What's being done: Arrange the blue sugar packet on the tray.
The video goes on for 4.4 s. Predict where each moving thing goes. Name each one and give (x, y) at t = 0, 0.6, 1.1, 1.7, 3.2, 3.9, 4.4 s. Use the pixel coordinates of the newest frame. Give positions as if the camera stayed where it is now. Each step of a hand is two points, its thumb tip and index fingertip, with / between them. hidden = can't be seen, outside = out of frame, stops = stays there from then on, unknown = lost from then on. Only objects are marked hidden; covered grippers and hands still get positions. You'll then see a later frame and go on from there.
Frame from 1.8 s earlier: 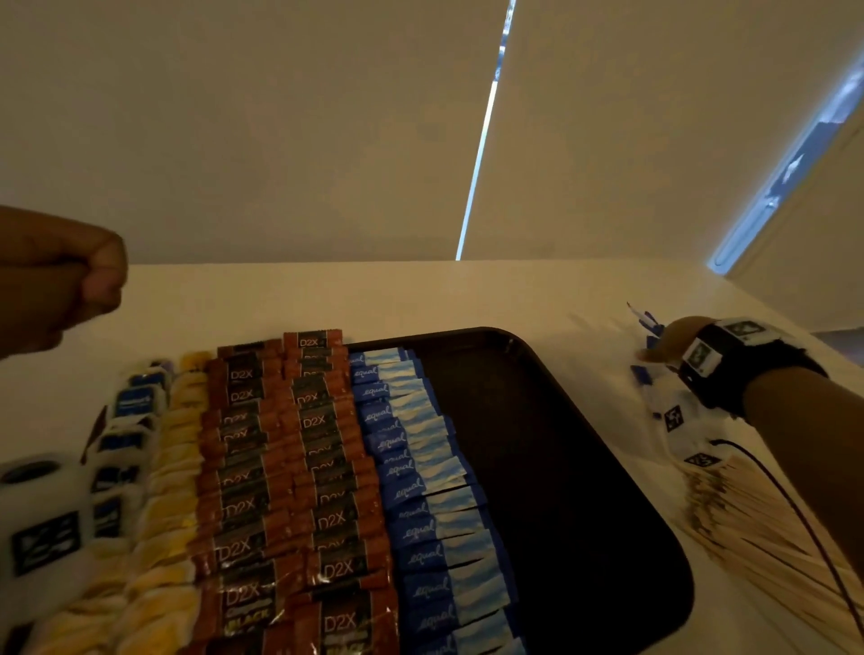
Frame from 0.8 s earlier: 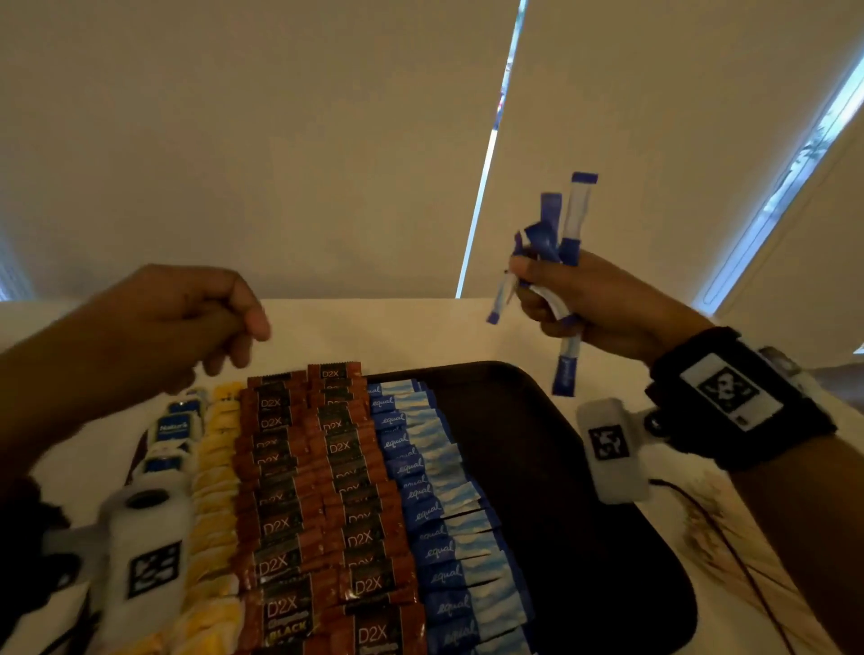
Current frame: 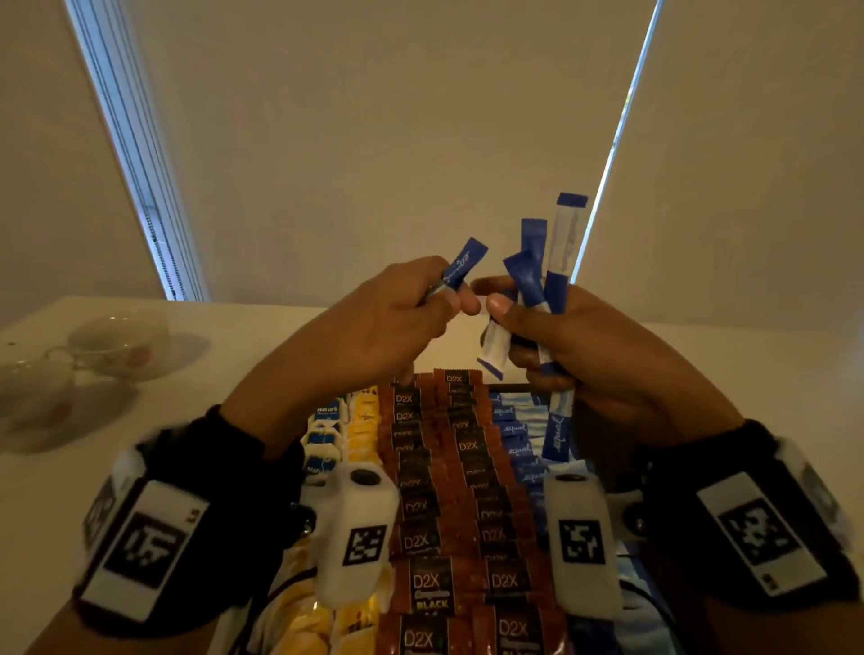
bunch of blue sugar packets: (547, 290) (594, 252) (576, 259) (570, 268) (526, 285) (575, 243) (800, 216)
pair of blue sugar packets: (459, 266) (474, 287) (482, 328) (506, 312) (467, 274) (492, 285) (673, 247)
left hand: (460, 282)/(477, 304) (474, 268)/(489, 303) (517, 283)/(544, 322) (505, 293)/(498, 308) (448, 255)/(463, 258) (463, 277)/(474, 274) (535, 454)/(537, 431)
right hand: (488, 296)/(471, 300) (544, 252)/(536, 274) (522, 275)/(519, 310) (529, 289)/(518, 313) (487, 305)/(468, 331) (539, 261)/(529, 287) (727, 227)/(716, 242)

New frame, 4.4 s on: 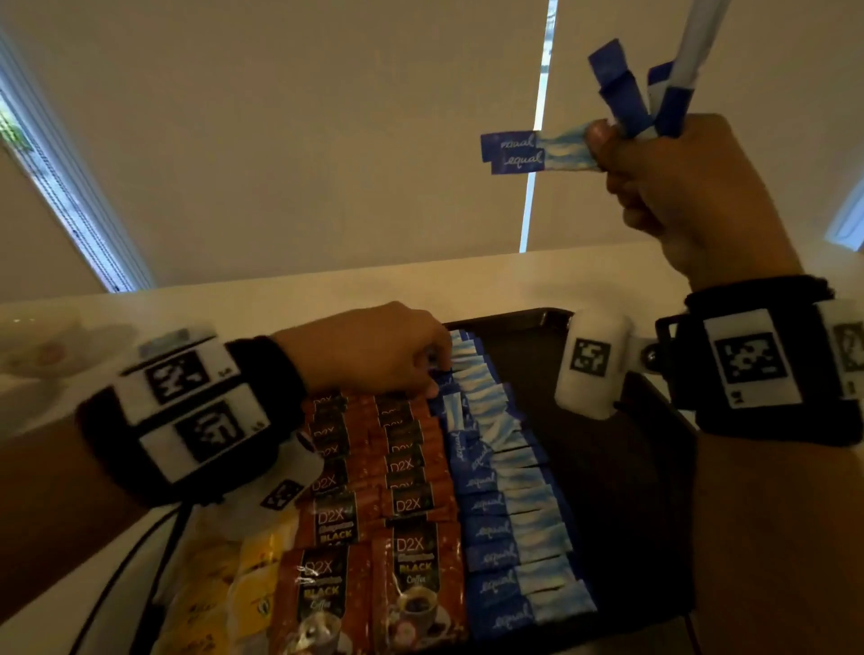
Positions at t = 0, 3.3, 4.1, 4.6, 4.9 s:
bunch of blue sugar packets: (655, 95) hidden (361, 292) (370, 289) (386, 264)
blue sugar packet: (454, 412) hidden (351, 335) (358, 374) (337, 356)

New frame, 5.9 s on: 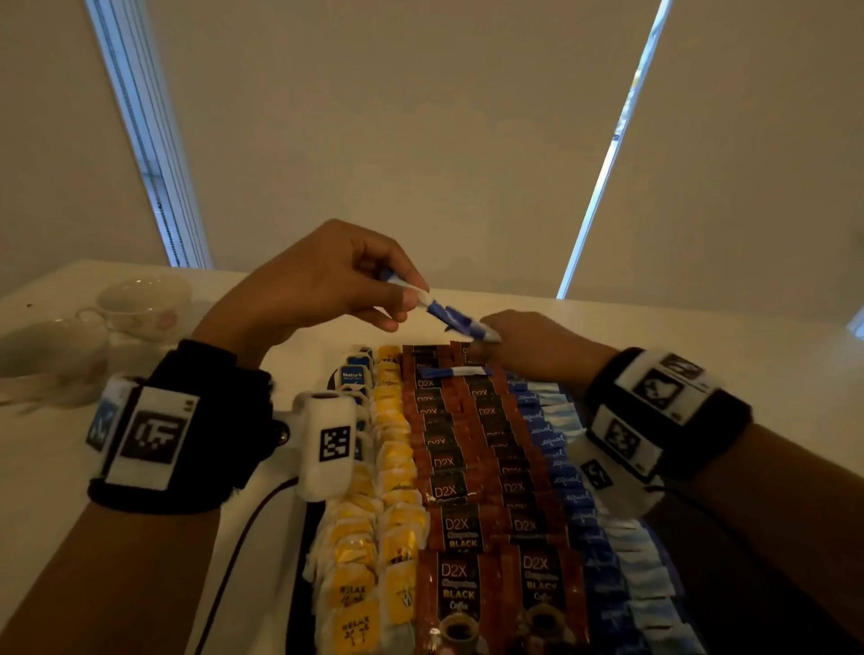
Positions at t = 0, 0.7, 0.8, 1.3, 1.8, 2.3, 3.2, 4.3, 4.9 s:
bunch of blue sugar packets: (479, 331) (435, 351) (460, 334) (550, 277) (560, 281) (547, 285) (539, 266) (722, 462) (670, 535)
blue sugar packet: (452, 371) (442, 364) (451, 338) (498, 278) (513, 277) (511, 287) (465, 253) (648, 484) (637, 565)
blue sugar packet: (425, 300) (413, 296) (413, 290) (474, 269) (486, 286) (481, 276) (488, 264) (642, 501) (635, 573)
left hand: (424, 298)/(430, 291) (399, 274)/(409, 281) (397, 268)/(413, 270) (465, 268)/(476, 248) (498, 319)/(500, 250) (506, 286)/(499, 280) (501, 268)/(501, 263) (499, 236)/(485, 238) (519, 258)/(503, 254)
right hand: (477, 342)/(490, 361) (457, 365)/(458, 353) (454, 343)/(465, 352) (503, 277)/(504, 301) (516, 279)/(504, 299) (501, 286)/(490, 323) (510, 277)/(502, 301) (688, 488)/(705, 527) (659, 566)/(655, 574)

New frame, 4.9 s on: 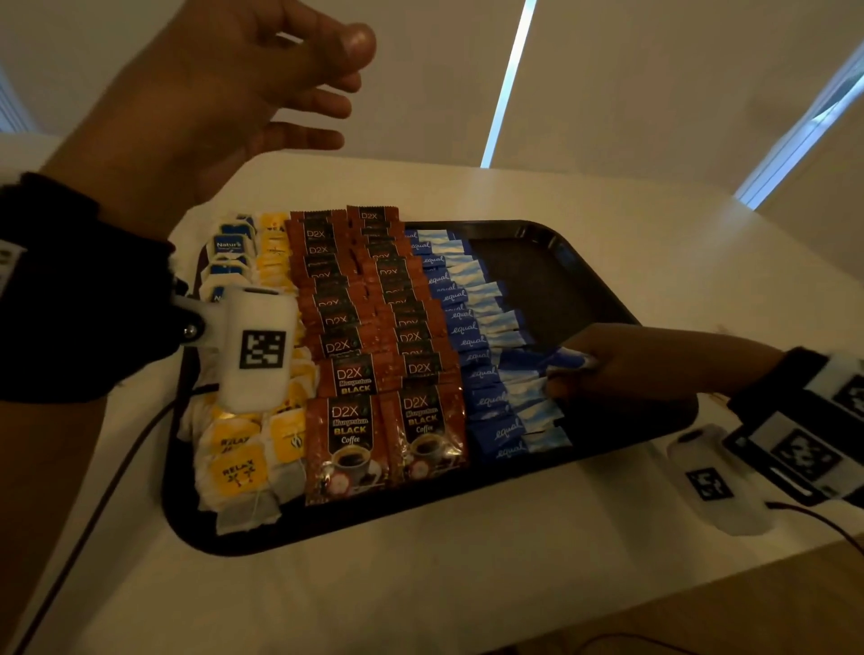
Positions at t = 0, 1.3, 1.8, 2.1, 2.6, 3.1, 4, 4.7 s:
bunch of blue sugar packets: (551, 361) (424, 127) (449, 118) (458, 124) (508, 87) (484, 39) (484, 58) (457, 124)
pair of blue sugar packets: hidden (373, 168) (389, 152) (390, 123) (414, 139) (374, 87) (335, 45) (348, 56)
left hand: (372, 34)/(363, 45) (369, 133)/(379, 126) (376, 109)/(378, 115) (415, 128)/(420, 85) (435, 135)/(441, 98) (343, 27)/(347, 34) (287, 2)/(301, 25) (295, 15)/(318, 50)
right hand: (541, 388)/(536, 395) (370, 93)/(340, 209) (387, 70)/(355, 170) (401, 88)/(358, 109) (412, 76)/(382, 88) (408, 32)/(353, 102) (440, 46)/(421, 62) (402, 81)/(388, 99)

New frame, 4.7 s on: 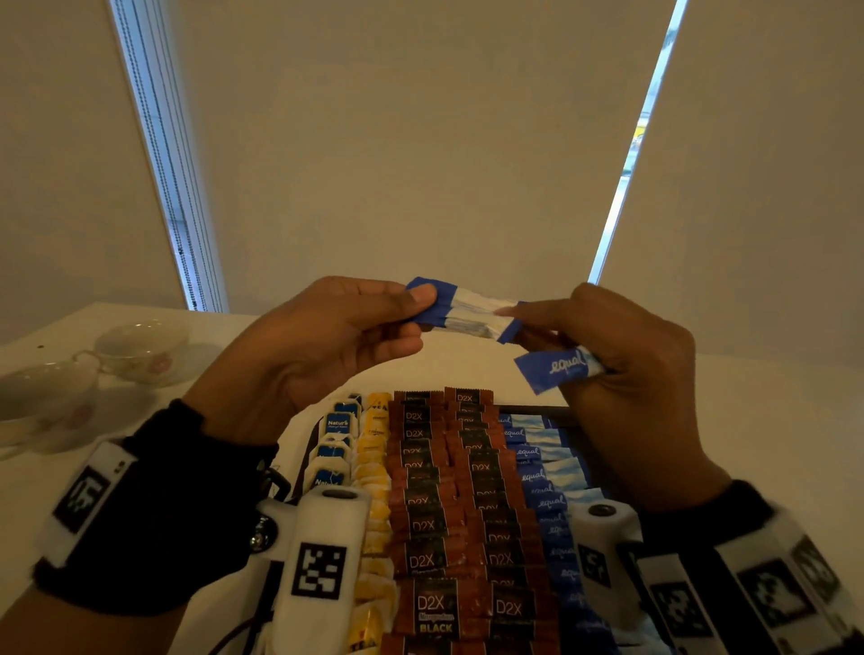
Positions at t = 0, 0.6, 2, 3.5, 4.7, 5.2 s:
bunch of blue sugar packets: (562, 367) (579, 307) (517, 325) (549, 307) (676, 565) (648, 574)
pair of blue sugar packets: (466, 312) (462, 330) (466, 351) (485, 357) (634, 609) (626, 630)
left hand: (428, 289)/(441, 303) (437, 311)/(445, 327) (472, 350)/(469, 415) (467, 382)/(425, 437) unknown
right hand: (512, 338)/(496, 336) (528, 308)/(460, 356) (491, 328)/(487, 368) (528, 306)/(484, 307) (665, 572)/(670, 614) (650, 595)/(624, 547)

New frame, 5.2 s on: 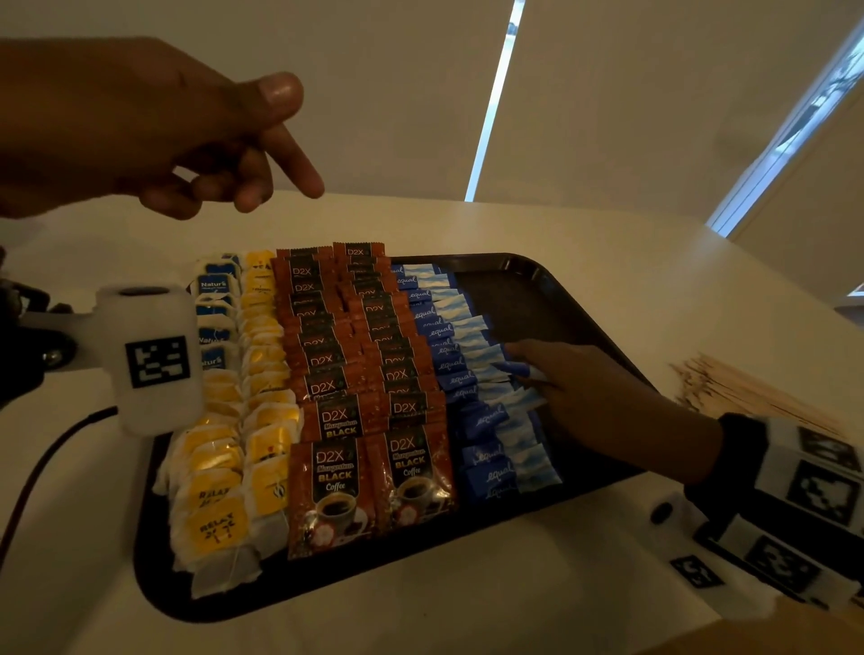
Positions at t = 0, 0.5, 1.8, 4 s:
bunch of blue sugar packets: (514, 367) (498, 337) (416, 306) hidden
right hand: (514, 380)/(498, 353) (471, 373)/(464, 406) (453, 306)/(435, 285) unknown

